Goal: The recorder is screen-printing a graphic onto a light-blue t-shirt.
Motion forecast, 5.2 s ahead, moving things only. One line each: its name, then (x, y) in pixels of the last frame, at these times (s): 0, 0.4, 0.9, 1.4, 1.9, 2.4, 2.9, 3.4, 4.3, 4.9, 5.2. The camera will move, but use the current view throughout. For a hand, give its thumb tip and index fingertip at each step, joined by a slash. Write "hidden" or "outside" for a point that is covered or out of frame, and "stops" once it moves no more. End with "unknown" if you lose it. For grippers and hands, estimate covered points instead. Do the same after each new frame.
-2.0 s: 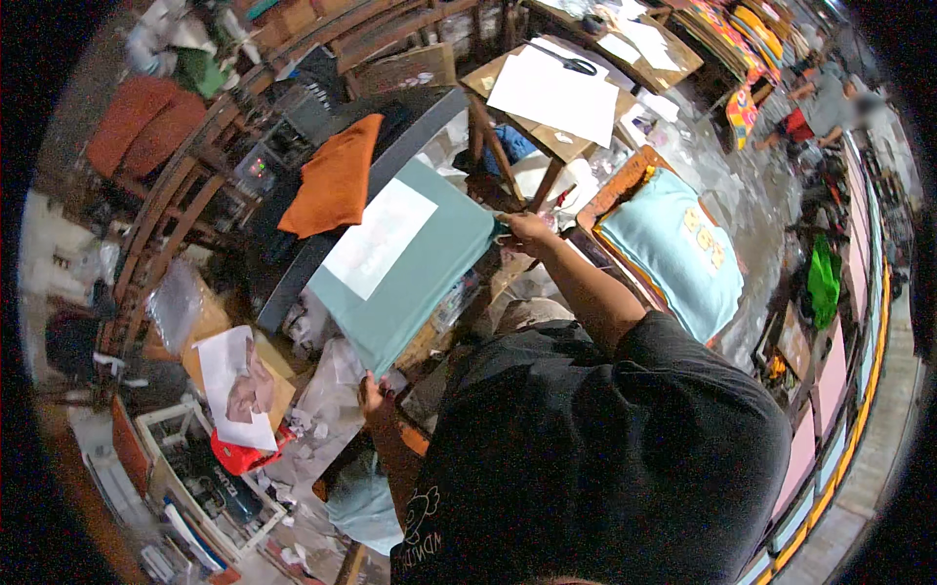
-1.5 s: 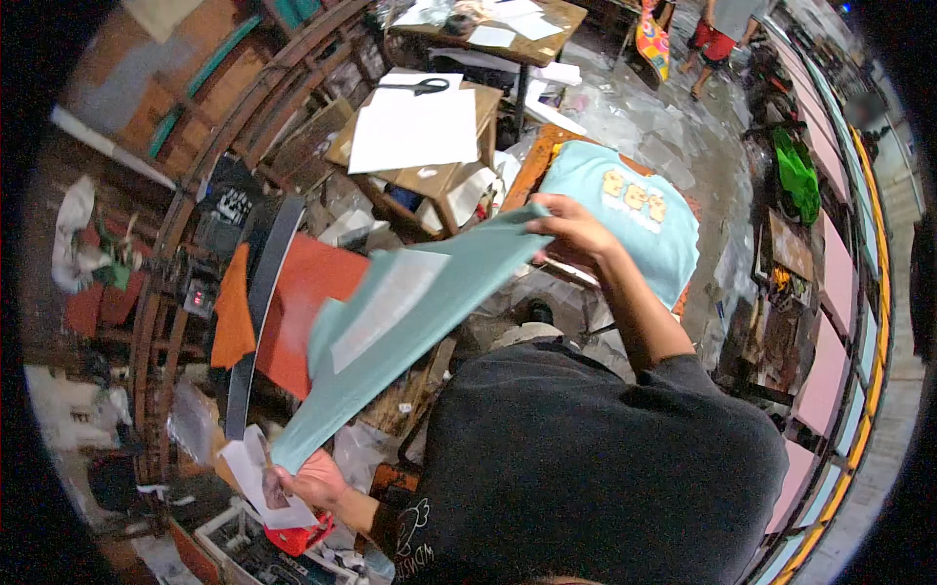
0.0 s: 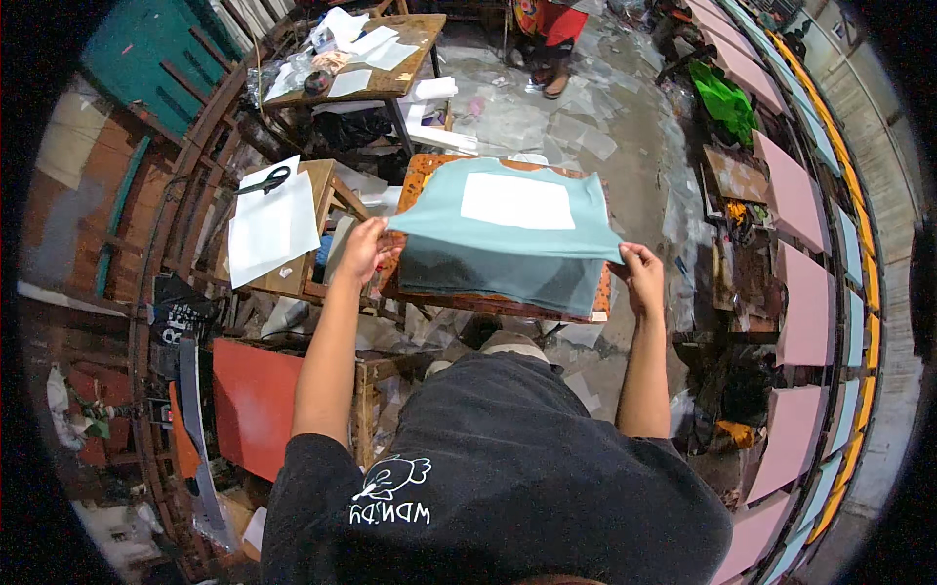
light-blue printed t-shirt panel: (509, 214) (504, 220) (509, 231) (501, 232) (506, 232) (490, 222) (412, 298) stops
left hand: (384, 217)/(391, 223) (378, 226)/(385, 227) (384, 257)/(387, 267) (400, 271)/(393, 279) (433, 197)/(423, 205) (416, 241)/(408, 244) (400, 519)/(402, 525) (388, 540)/(376, 557) (385, 566)/(385, 568) (402, 581)/(400, 578) (395, 584)/(394, 574)
right hand: (625, 245)/(620, 245) (620, 259)/(616, 258) (607, 288)/(606, 286) (591, 310)/(594, 310) (586, 316)/(590, 320) (547, 289)/(551, 284) (354, 298)/(341, 512) outside (397, 521)/(399, 514) (399, 575)/(387, 577) (395, 570)/(387, 569)

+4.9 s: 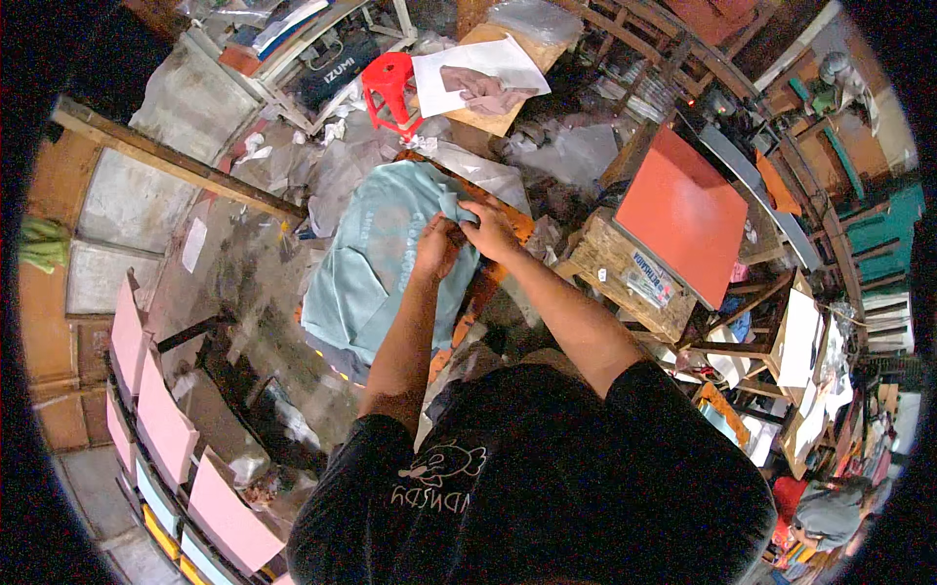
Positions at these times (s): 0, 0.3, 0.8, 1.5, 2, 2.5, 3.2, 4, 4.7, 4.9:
light-blue printed t-shirt panel: (384, 260) (381, 258) (388, 255) (338, 279) (573, 216) (730, 381) (769, 403) (772, 245) (706, 220) (706, 231)
left hand: (448, 218)/(454, 219) (451, 208)/(464, 216) (429, 214)/(438, 224) (213, 206)/(201, 187) (295, 133)/(298, 124) (580, 190)/(584, 177) (616, 244)/(626, 234) (693, 84)/(693, 82) (595, 192)/(593, 184) (593, 206)/(593, 198)
right hand: (462, 223)/(463, 203) (471, 223)/(473, 212) (503, 201)/(509, 196) (401, 274)/(413, 263) (702, 251)/(708, 248) (762, 417)/(768, 403) (786, 435)/(793, 436) (841, 282)/(843, 282) (730, 301)/(737, 296) (723, 314)/(731, 308)

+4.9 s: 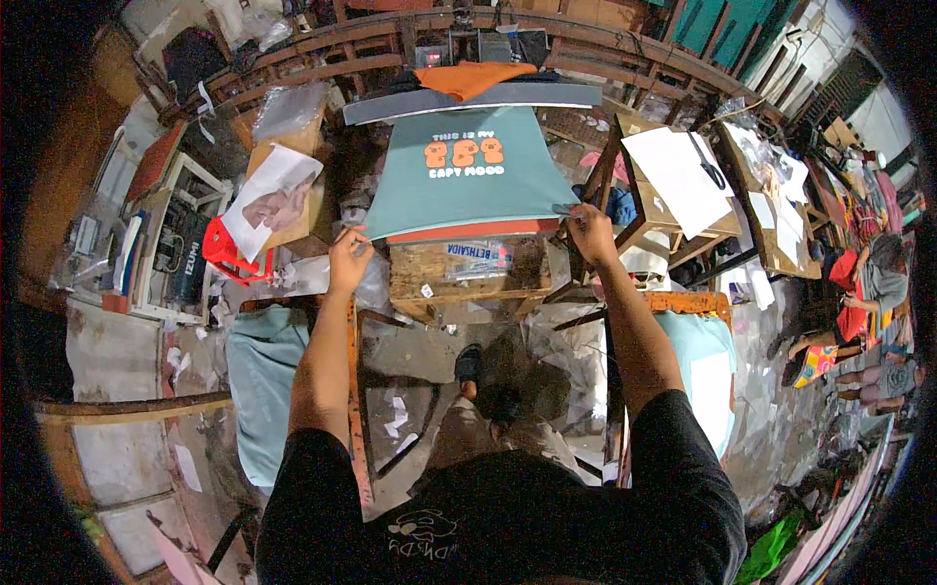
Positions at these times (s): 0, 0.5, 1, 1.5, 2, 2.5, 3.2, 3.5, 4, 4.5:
light-blue printed t-shirt panel: (466, 175) (468, 181) (456, 200) stops
white paper sheet: (674, 181) (674, 181) (674, 181) (674, 181) (674, 181) (675, 190) (470, 173) (454, 167) (455, 164) (467, 117)
left hand: (365, 247)/(359, 242) (394, 284)/(383, 287) (466, 429)/(470, 421) (441, 365)/(440, 352) (435, 294)/(421, 268) (595, 243)/(591, 239) (433, 192)/(425, 194) (413, 183)/(401, 190) (408, 182)/(392, 184) outside
right hand: (567, 221)/(571, 209) (552, 224)/(562, 214) (476, 121)/(483, 106) (506, 302)/(510, 265) (679, 232)/(659, 245) (664, 246)/(654, 253) (517, 202)/(524, 210) (503, 184)/(513, 194) (499, 184)/(514, 193) (553, 285)/(553, 286)

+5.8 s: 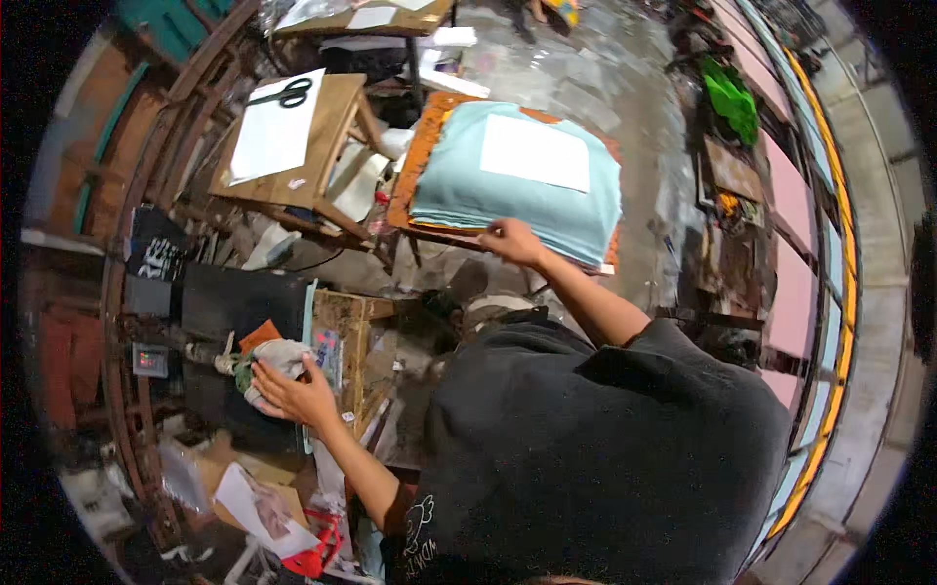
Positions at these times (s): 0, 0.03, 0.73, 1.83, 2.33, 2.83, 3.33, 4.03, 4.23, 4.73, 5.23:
white paper sheet: (534, 152) (534, 152) (523, 153) (509, 96) (297, 127) (273, 164) stops
orange cloth: (261, 335) (261, 335) (261, 335) (261, 335) (261, 335) (261, 335) (261, 335) (261, 335) (261, 335) (238, 358) (151, 377)
black heat press lid with lever handle: (242, 344) (243, 339) (240, 345) (240, 345) (240, 345) (240, 345) (240, 345) (242, 346) (243, 356) (215, 379) (182, 371)
left hand: (301, 362)/(259, 363) (300, 355)/(258, 356) (531, 286)/(542, 250) (463, 112)/(476, 126) (282, 148)/(276, 148) (260, 202)/(265, 222) (227, 387)/(241, 396) (297, 394)/(276, 387) (294, 377)/(267, 375) (236, 371)/(236, 375) (129, 359)/(136, 356)
right hand: (480, 242)/(485, 238) (503, 226)/(509, 223) (558, 149)/(556, 159) (519, 145)/(518, 165) (539, 198)/(556, 167) (535, 220)/(544, 184) (539, 220)/(544, 182) (299, 396)/(280, 380) (275, 392)/(270, 370) (125, 402)/(106, 385) (147, 423)/(97, 401)

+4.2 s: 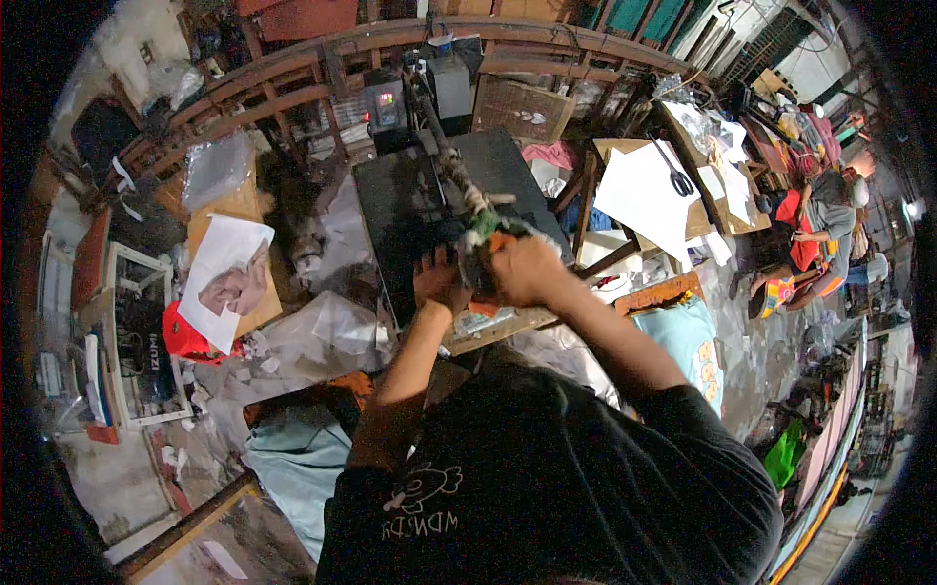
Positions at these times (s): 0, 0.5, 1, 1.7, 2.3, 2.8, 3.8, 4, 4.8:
light-blue printed t-shirt panel: (457, 254) (457, 254) (457, 254) (457, 254) (457, 254) (457, 254) (457, 254) (457, 254) (453, 231)
orange cloth: (490, 300) (497, 222) (503, 130) (519, 313) (492, 198) (487, 179) (468, 107) (499, 143) (499, 143)
black heat press lid with lever handle: (451, 212) (476, 204) (464, 160) stops
left hand: (471, 280)/(455, 248) (483, 223)/(462, 220) (506, 97)/(490, 101) (442, 440)/(451, 439) (420, 456)/(424, 451) (423, 394)/(424, 383) (391, 331)/(381, 324) (380, 335)/(375, 334) (380, 324)/(375, 312)
right hand: (493, 278)/(508, 264) (487, 99)/(477, 61) (581, 176)/(583, 88) (529, 286)/(520, 290) (443, 208)/(450, 190) (440, 209)/(436, 194) (491, 112)/(491, 106) (586, 199)/(570, 188) (551, 255)/(549, 262)

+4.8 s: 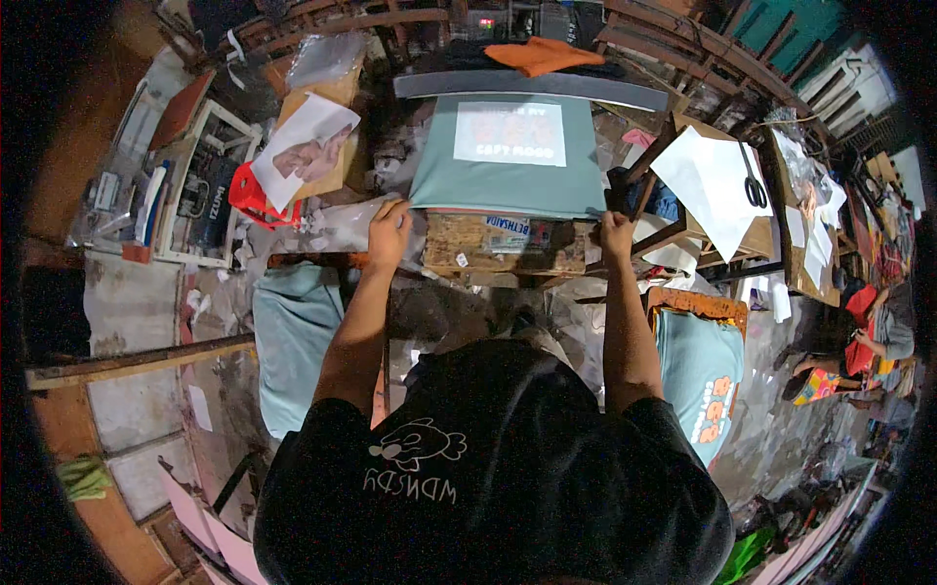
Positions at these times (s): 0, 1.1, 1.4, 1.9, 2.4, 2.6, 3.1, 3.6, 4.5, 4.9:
light-blue printed t-shirt panel: (508, 158) (573, 336) (703, 448) (768, 438) (781, 410) (725, 397) (726, 398) (703, 397) (733, 404) (737, 405)
white paper sheet: (509, 133) (583, 328) (626, 345) (682, 369) (722, 386) (735, 391) (741, 400) (721, 395) (744, 406) (745, 406)
left hand: (406, 213)/(405, 200) (435, 303)/(445, 295) (664, 217)/(685, 212) (864, 307)/(863, 308) (774, 301)/(781, 301) (703, 305)/(706, 301) (697, 313)/(702, 311) (653, 315)/(657, 312) (709, 317)/(715, 316) (722, 312)/(726, 309)
right hand: (599, 213)/(596, 221) (662, 458)/(664, 445) (676, 560)/(691, 555) (774, 548)/(777, 541) (714, 535)/(719, 531) (659, 504)/(666, 501) (655, 513)/(665, 511) (627, 497)/(636, 496) (657, 516)/(668, 516) (666, 512)/(676, 511)

